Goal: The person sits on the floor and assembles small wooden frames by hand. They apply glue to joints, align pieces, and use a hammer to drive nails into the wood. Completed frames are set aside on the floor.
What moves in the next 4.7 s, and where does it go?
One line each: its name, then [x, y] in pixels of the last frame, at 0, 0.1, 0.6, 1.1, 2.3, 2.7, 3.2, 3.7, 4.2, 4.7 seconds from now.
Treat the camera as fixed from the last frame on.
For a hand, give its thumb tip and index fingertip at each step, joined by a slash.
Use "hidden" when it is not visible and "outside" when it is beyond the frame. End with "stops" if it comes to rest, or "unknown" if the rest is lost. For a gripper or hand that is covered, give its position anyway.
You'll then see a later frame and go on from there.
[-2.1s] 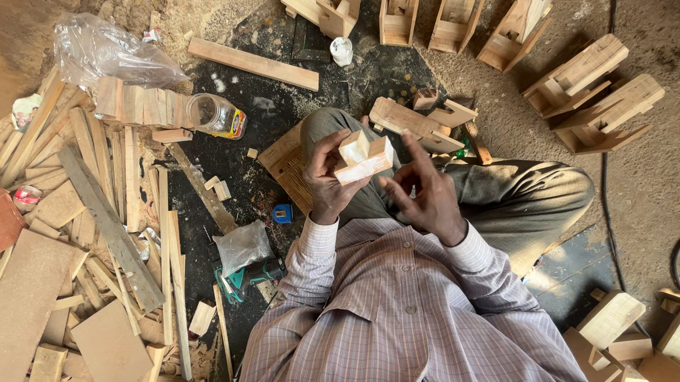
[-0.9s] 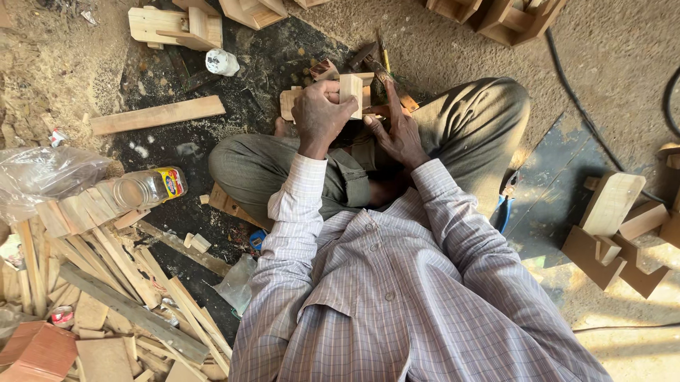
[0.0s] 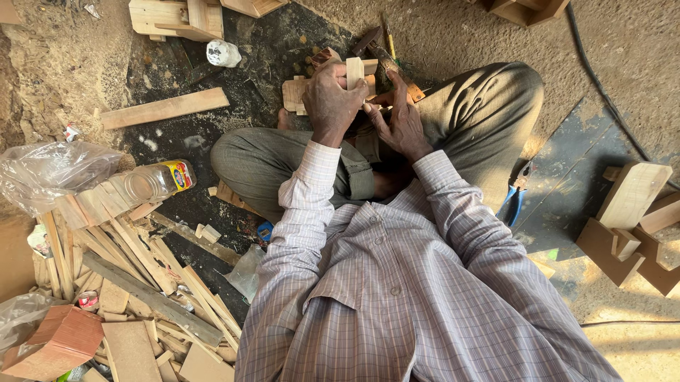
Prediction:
small pale wooden block: [355, 74] [354, 74] [355, 75] [358, 76] [360, 86] [361, 88] [362, 91] [361, 86] stops
right hand: [367, 107]/[392, 70] [366, 107]/[390, 73] [366, 108]/[388, 71] [371, 107]/[393, 71] [367, 94]/[399, 64] [366, 90]/[389, 71] [362, 93]/[384, 72] [363, 87]/[387, 64] [358, 87]/[395, 35] [377, 76]/[412, 33]

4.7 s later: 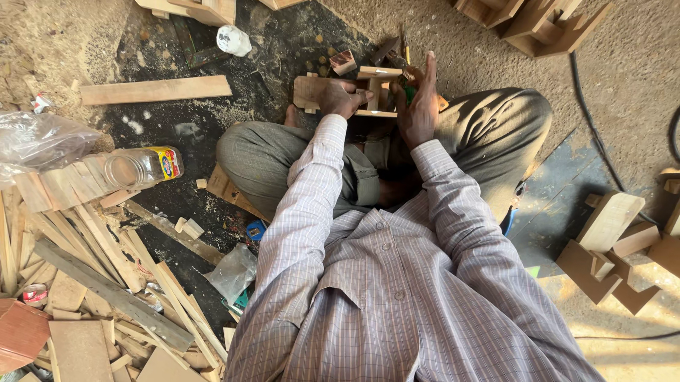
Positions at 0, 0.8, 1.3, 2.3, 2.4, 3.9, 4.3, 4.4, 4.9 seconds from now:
wooden frame with notched side panels: [353, 93] [347, 95] [346, 93] [336, 93] stops
small white glue cup: [233, 40] [233, 40] [233, 40] [233, 40] [233, 40] [288, 120] [308, 146] [311, 153] [315, 159]
left hand: [376, 93]/[359, 90] [377, 92]/[360, 89] [379, 92]/[360, 87] [370, 88]/[355, 81] [358, 83]/[338, 66] [301, 131]/[270, 87] [306, 155]/[296, 117] [307, 160]/[299, 125] [312, 171]/[305, 132]
right hand: [392, 86]/[433, 49] [396, 86]/[395, 51] [404, 131]/[425, 91] [421, 139]/[450, 83] [425, 141]/[454, 85] [325, 137]/[355, 84] [346, 147]/[348, 133] [350, 150]/[353, 141] [337, 170]/[339, 152]

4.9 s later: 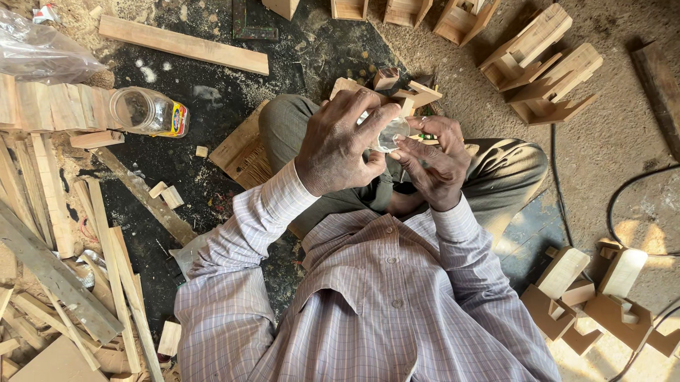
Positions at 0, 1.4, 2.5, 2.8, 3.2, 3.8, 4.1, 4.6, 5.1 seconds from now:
wooden frame with notched side panels: [399, 100] [399, 100] [389, 108] [390, 101] [389, 103] [387, 103] [388, 103] [386, 105] [387, 111]
small white glue cup: [389, 134] [234, 94] stops
wooden-handled hammer: hidden hidden [421, 107] [464, 101] [429, 126] [427, 123] [439, 118] [451, 119] [460, 121]
left hand: [374, 148]/[394, 105] [235, 91]/[218, 76] [374, 128]/[376, 114] [368, 124]/[377, 109] [371, 126]/[376, 111] [375, 128]/[376, 113] [375, 127]/[377, 114] [378, 125]/[378, 110] [370, 132]/[378, 115]
right hand: [389, 157]/[400, 139] [418, 143]/[451, 115] [420, 130]/[434, 114] [446, 125]/[464, 121] [430, 148]/[434, 139] [427, 145]/[431, 136] [433, 150]/[449, 130] [449, 147]/[459, 131] [455, 148]/[467, 134]

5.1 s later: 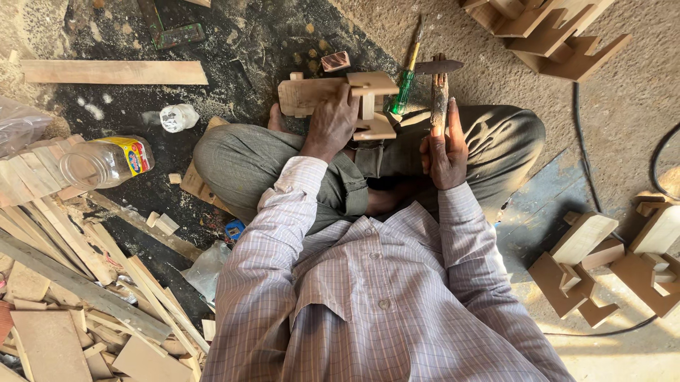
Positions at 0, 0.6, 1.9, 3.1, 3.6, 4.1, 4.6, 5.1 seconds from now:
small pale wooden block: [368, 105] [373, 121] [367, 117] [365, 108] hidden hidden hidden hidden
wooden frame with notched side panels: [344, 102] [345, 103] [347, 107] [346, 101] [290, 99] [243, 105] [293, 72] [302, 64]
wooden-handled hammer: [439, 93] [411, 76] [418, 69] [418, 70] [420, 67] [336, 14] [415, 20] [427, 50]
reddish wooden block: [336, 62] [336, 62] [336, 62] [336, 62] [336, 62] [334, 58] [382, 34] [382, 34]
left hand: [344, 109]/[349, 87] [346, 111]/[352, 95] [352, 130]/[343, 98] [359, 126]/[346, 95] [311, 97]/[295, 85] [255, 102]/[250, 94] [290, 59]/[292, 51] [292, 46]/[293, 38]
right hand: [436, 128]/[454, 100] [394, 108]/[399, 94] [388, 114]/[413, 79] [396, 100]/[404, 78] [389, 102]/[403, 79] [326, 49]/[344, 9] [416, 45]/[430, 23] [414, 85]/[444, 60]

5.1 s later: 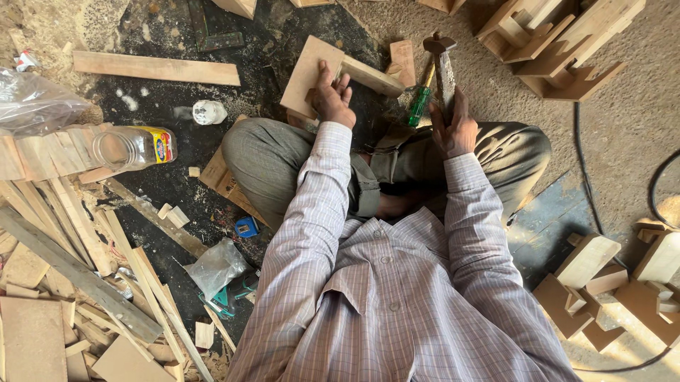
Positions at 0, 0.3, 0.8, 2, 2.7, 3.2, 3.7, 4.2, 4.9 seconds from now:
wooden frame with notched side panels: [328, 77] [343, 77] [345, 74] [355, 86] stops
wooden-handled hammer: [443, 71] [444, 71] [445, 71] [468, 74] [468, 77] [454, 90] [458, 93] [452, 97] [431, 100]
left hand: [322, 58]/[323, 54] [338, 62]/[340, 63] [342, 104]/[304, 78] [227, 223]/[220, 220] [231, 218]/[225, 219] [209, 209]/[204, 210] [337, 77]/[341, 69] [342, 76]/[334, 62] [349, 80]/[336, 67]
right hand: [430, 101]/[458, 80] [431, 101]/[456, 82] [430, 101]/[456, 81] [450, 104]/[476, 78] [447, 103]/[479, 74] [438, 124]/[461, 99] [441, 128]/[467, 105] [436, 131]/[458, 106] [423, 135]/[448, 104]

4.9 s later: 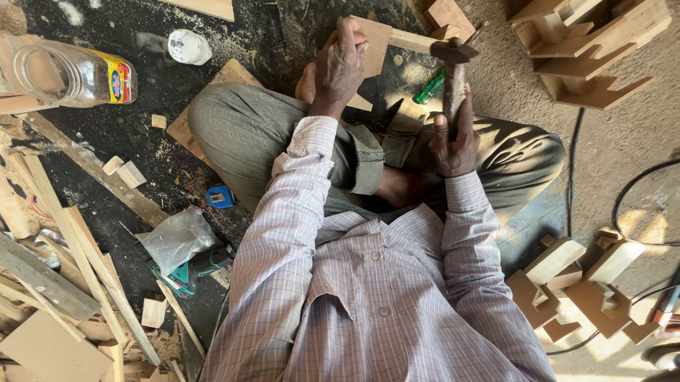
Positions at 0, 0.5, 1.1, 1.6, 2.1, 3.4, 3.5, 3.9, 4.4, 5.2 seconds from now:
wooden-handled hammer: [454, 81] [401, 60] [397, 62] [403, 58] [421, 71] [405, 59] [415, 64] [395, 65] [409, 63] [388, 69]
left hand: [367, 40]/[357, 21] [371, 42]/[358, 20] [373, 36]/[361, 24] [373, 34]/[361, 25] [334, 36]/outside [337, 44]/[368, 4] [336, 45]/[367, 4] [337, 45]/[366, 7] [342, 41]/[369, 5] [343, 38]/outside
right hand: [438, 118]/[469, 89] [404, 96]/[426, 58] [406, 94]/[427, 57] [407, 92]/[428, 55] [416, 106]/[443, 73] [404, 99]/[430, 68] [408, 96]/[434, 67] [397, 103]/[420, 72] [406, 100]/[428, 70] [400, 98]/[421, 68]

